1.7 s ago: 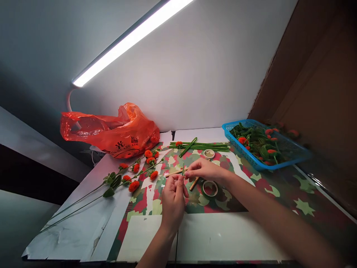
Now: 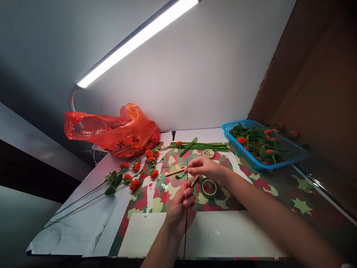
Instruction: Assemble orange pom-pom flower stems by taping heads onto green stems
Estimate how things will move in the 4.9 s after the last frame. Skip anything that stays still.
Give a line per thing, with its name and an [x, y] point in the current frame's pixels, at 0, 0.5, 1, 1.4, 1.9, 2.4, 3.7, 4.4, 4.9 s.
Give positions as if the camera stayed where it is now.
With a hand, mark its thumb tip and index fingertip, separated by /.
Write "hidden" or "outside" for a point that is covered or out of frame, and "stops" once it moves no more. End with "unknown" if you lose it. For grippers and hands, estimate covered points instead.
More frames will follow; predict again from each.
long green wire stem: [186, 214] [193, 214] [191, 215] [191, 212] [189, 211] [189, 209] [187, 210] stops
small green leaf sprig: [180, 176] [180, 176] [180, 176] [179, 172] [178, 167] [180, 158] [177, 162] [172, 159] [173, 159]
left hand: [188, 180]/[189, 184] [193, 175]/[195, 178] [180, 180]/[182, 175] [178, 175]/[179, 178] [179, 162]/[180, 164] [185, 161]/[185, 163] [183, 164]/[182, 167] [178, 160]/[177, 165] [179, 162]/[177, 162]

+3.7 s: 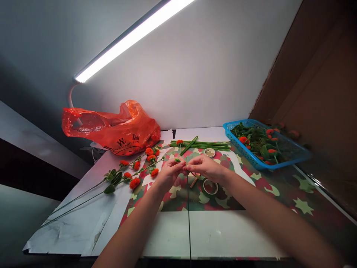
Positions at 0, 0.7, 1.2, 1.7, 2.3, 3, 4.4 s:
long green wire stem: [189, 210] [187, 210] [187, 210] [188, 211] [194, 213] [197, 213] [190, 211]
small green leaf sprig: [178, 161] [173, 158] [175, 158] [177, 159] [179, 161] [180, 162] [188, 158]
green floral tape roll: [210, 187] [210, 187] [210, 187] [210, 187] [210, 187] [210, 187] [207, 193]
left hand: [185, 163]/[183, 166] [180, 159]/[178, 164] [180, 161]/[178, 161] [183, 162]/[181, 163] [185, 165]/[181, 164] [188, 166]/[181, 162] [187, 176]/[191, 184]

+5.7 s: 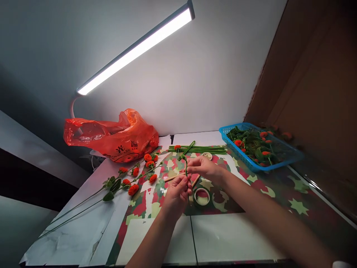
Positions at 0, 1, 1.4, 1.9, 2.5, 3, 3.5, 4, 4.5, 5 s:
small green leaf sprig: [183, 157] [184, 160] [181, 160] [181, 160] [181, 160] [181, 159] [182, 161] [182, 160] [182, 166] [182, 157]
left hand: [189, 178]/[189, 179] [189, 176]/[187, 177] [186, 179]/[189, 181] [186, 165]/[184, 167] [177, 166]/[176, 152] [175, 169]/[182, 168] [177, 166]/[180, 169] [187, 184]/[188, 187] [187, 187]/[189, 190] [188, 179]/[188, 180]

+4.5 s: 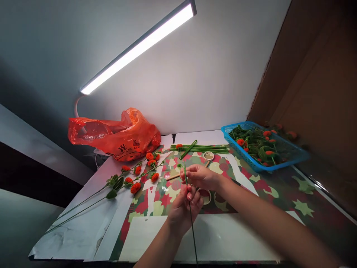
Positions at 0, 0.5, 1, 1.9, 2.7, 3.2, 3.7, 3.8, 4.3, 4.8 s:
small green leaf sprig: [183, 165] [184, 156] [187, 160] [183, 161] [188, 160] [185, 160] [183, 162] [182, 162] [187, 164] [190, 161]
left hand: [188, 186]/[190, 189] [189, 178]/[190, 179] [186, 178]/[190, 183] [186, 180]/[189, 184] [187, 181]/[189, 182] [185, 177]/[184, 177] [186, 179]/[187, 183] [190, 183]/[188, 183] [189, 183]/[191, 187] [189, 179]/[189, 179]

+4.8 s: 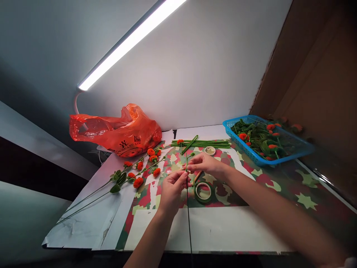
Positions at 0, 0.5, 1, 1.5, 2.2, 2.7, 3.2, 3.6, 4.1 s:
long green wire stem: [189, 211] [187, 210] [185, 208] [191, 210] [190, 209] [187, 208] [198, 207] [196, 209] [191, 209]
small green leaf sprig: [190, 156] [186, 156] [190, 153] [190, 155] [184, 156] [189, 150] [194, 152] [186, 151] [185, 151]
left hand: [189, 173]/[189, 174] [189, 175]/[191, 178] [188, 174]/[189, 177] [194, 174]/[195, 176] [190, 177]/[193, 182] [188, 176]/[188, 180] [196, 171]/[198, 175] [192, 172]/[195, 177] [192, 173]/[195, 176]

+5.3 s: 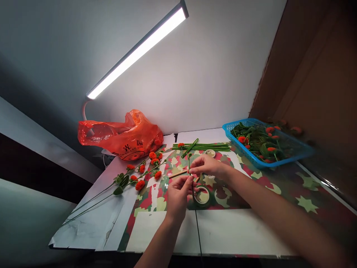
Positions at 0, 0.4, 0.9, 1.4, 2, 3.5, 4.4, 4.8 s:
long green wire stem: [196, 211] [195, 211] [187, 211] [186, 212] [187, 212] [189, 209] [187, 215] [187, 216]
small green leaf sprig: [190, 156] [184, 158] [184, 159] [193, 162] [182, 159] [188, 156] [186, 162] [186, 163]
orange pom-pom flower head: [181, 145] [181, 145] [181, 145] [181, 145] [181, 145] [181, 145] [177, 164] [178, 168]
left hand: [193, 177]/[193, 179] [190, 178]/[193, 182] [188, 178]/[190, 183] [189, 181]/[191, 187] [186, 179]/[190, 185] [184, 150]/[184, 151] [186, 177]/[185, 177] [185, 179]/[184, 176]
right hand: [189, 172]/[192, 175] [190, 177]/[189, 182] [189, 176]/[191, 180] [191, 180]/[196, 183] [186, 177]/[182, 177] [188, 172]/[191, 174] [185, 177]/[189, 178] [185, 175]/[189, 178]

